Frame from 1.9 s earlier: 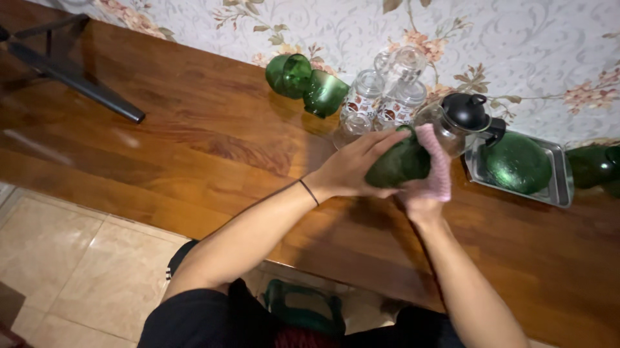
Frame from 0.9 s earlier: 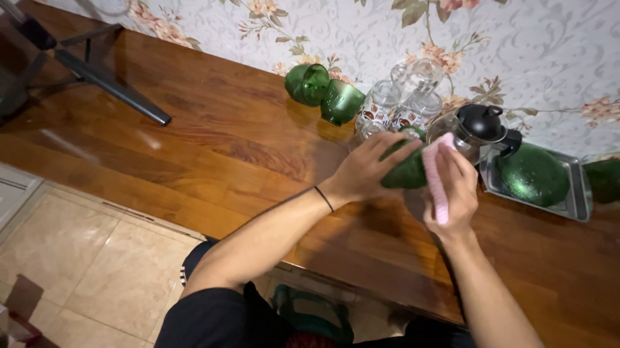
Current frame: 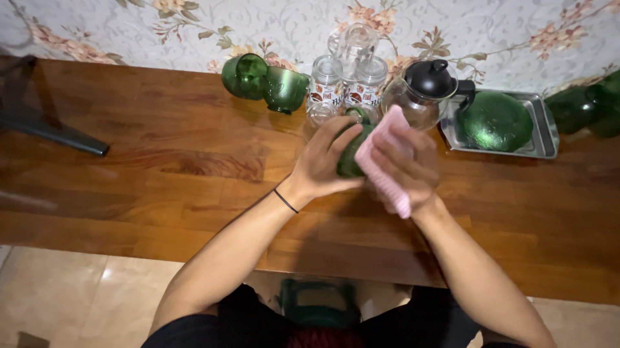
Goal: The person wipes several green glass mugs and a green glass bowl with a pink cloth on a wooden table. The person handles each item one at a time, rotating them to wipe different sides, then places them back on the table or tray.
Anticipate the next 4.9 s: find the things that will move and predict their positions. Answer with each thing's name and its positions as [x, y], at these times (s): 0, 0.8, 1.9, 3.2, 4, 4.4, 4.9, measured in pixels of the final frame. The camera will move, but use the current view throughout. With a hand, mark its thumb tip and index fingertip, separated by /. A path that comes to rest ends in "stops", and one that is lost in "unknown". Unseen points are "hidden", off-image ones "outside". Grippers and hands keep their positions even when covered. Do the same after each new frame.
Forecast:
pink cloth: [382, 159] [375, 161] [389, 155] [374, 155] [380, 147] [373, 152] [383, 152]
left hand: [363, 180]/[357, 126] [363, 183]/[358, 128] [366, 187]/[363, 126] [361, 181]/[349, 113] stops
right hand: [367, 167]/[371, 151] [357, 173]/[360, 155] [388, 165]/[380, 137] [370, 167]/[369, 140] [379, 160]/[376, 128] [370, 167]/[366, 139] [378, 163]/[379, 126]

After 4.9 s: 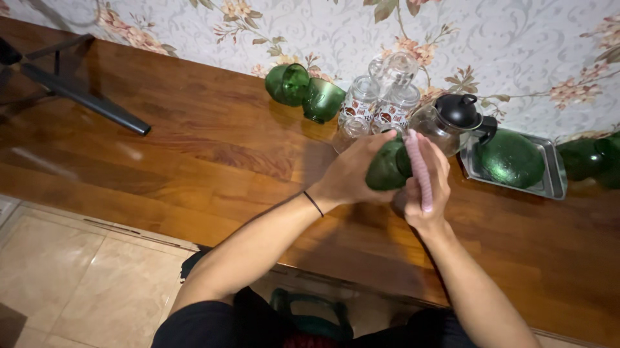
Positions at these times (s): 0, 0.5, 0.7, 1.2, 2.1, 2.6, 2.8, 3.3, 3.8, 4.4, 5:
pink cloth: [418, 169] [411, 170] [415, 167] [417, 166] [412, 164] [406, 169] [416, 165] [415, 160] [408, 171] [414, 167] [412, 167]
right hand: [412, 179]/[417, 145] [407, 186]/[407, 153] [410, 180]/[426, 146] [413, 182]/[410, 150] [416, 179]/[419, 153] [399, 188]/[401, 167] [410, 177]/[413, 151] [410, 173]/[412, 148] [392, 185]/[423, 156] [408, 176]/[422, 147] [402, 176]/[419, 149]

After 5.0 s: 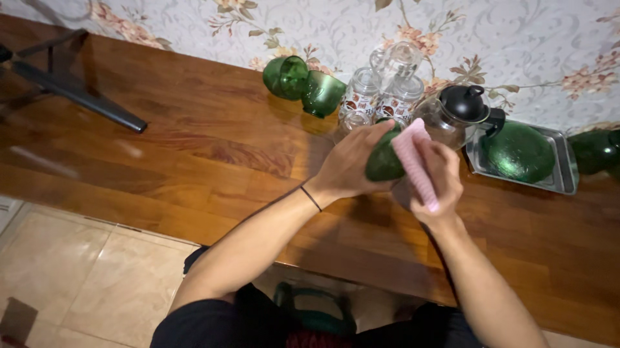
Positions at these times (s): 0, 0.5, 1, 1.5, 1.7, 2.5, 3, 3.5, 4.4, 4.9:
green glass mug: [385, 157] [383, 159] [385, 161] [386, 160] [384, 162] [386, 163] [394, 169] [378, 150] [380, 152] [389, 167]
pink cloth: [414, 162] [407, 168] [413, 159] [415, 159] [411, 163] [418, 168] [431, 172] [400, 176] [403, 175] [422, 178]
left hand: [399, 181]/[388, 124] [398, 186]/[391, 127] [392, 188]/[392, 127] [396, 184]/[392, 129] [393, 187]/[391, 128] [386, 189]/[386, 134] [386, 200]/[400, 148] [387, 182]/[372, 121] [388, 184]/[380, 125] [388, 197]/[392, 144]
right hand: [403, 173]/[422, 144] [396, 190]/[410, 155] [409, 203]/[424, 141] [410, 176]/[414, 151] [408, 176]/[417, 148] [411, 172]/[417, 145] [418, 170]/[417, 151] [384, 196]/[386, 173] [388, 192]/[393, 173] [410, 184]/[420, 151]

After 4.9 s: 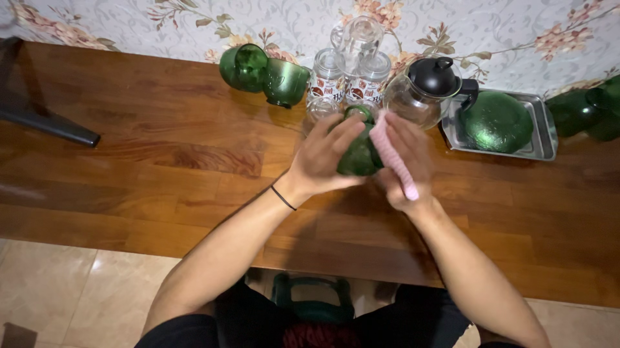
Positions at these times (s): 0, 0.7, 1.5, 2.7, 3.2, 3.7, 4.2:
green glass mug: [358, 148] [379, 150] [389, 131] [373, 141] [338, 130] [336, 134] [343, 140]
pink cloth: [391, 156] [417, 127] [429, 125] [420, 129] [382, 147] [376, 141] [376, 145]
left hand: [362, 179]/[357, 123] [389, 178]/[376, 121] [414, 275]/[420, 210] [376, 178]/[342, 105] [349, 144]/[324, 96] [331, 136]/[319, 102] [347, 142]/[328, 115]
right hand: [381, 163]/[386, 128] [406, 150]/[380, 121] [419, 136]/[398, 112] [406, 144]/[381, 113] [385, 153]/[381, 115] [369, 158]/[373, 122] [371, 171]/[376, 123]

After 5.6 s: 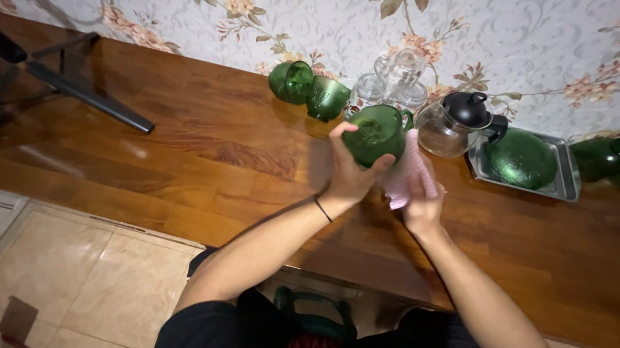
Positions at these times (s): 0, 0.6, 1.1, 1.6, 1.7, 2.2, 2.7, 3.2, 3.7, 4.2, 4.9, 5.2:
green glass mug: [374, 136] [377, 143] [400, 168] [404, 175] [397, 173] [389, 167] [391, 171] [392, 173] [399, 174] [404, 173] [393, 156] [405, 164]
pink cloth: [408, 172] [434, 153] [437, 159] [431, 156] [417, 155] [410, 173] [412, 185] [418, 159] [414, 192] [447, 177] [473, 142] [431, 150]
left hand: [391, 159]/[356, 126] [388, 164]/[359, 124] [401, 200]/[389, 144] [403, 202]/[405, 141] [404, 202]/[401, 139] [401, 196]/[395, 139] [398, 200]/[406, 150] [402, 196]/[398, 136] [400, 194]/[408, 145] [399, 204]/[397, 145] [396, 177]/[376, 129] [406, 193]/[401, 137]
right hand: [413, 174]/[412, 152] [456, 161]/[437, 146] [443, 159]/[423, 139] [432, 177]/[433, 138] [425, 186]/[431, 141] [397, 186]/[402, 164] [398, 193]/[391, 194] [418, 186]/[440, 145] [387, 195]/[391, 179] [418, 181]/[410, 157] [482, 170]/[469, 137] [434, 177]/[426, 141]

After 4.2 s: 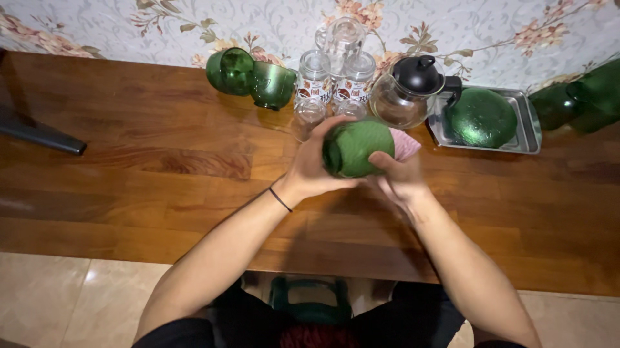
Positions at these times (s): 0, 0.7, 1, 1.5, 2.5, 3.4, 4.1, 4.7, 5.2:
green glass mug: [358, 148] [345, 131] [356, 139] [342, 134] [364, 141] [372, 133] [344, 135] [336, 131] [333, 136]
pink cloth: [402, 145] [421, 105] [379, 120] [359, 122] [390, 120] [402, 114] [371, 132] [374, 132] [369, 131]
left hand: [359, 182]/[347, 119] [353, 153]/[322, 106] [365, 169]/[350, 109] [354, 158]/[337, 113] [363, 155]/[345, 110] [346, 131]/[327, 102] [366, 159]/[333, 108] [341, 135]/[319, 103] [335, 143]/[322, 102]
right hand: [373, 155]/[364, 129] [433, 135]/[418, 99] [385, 150]/[373, 112] [361, 154]/[356, 127] [388, 144]/[376, 107] [361, 153]/[393, 97] [372, 152]/[375, 110] [371, 147]/[366, 120] [375, 139]/[367, 108]

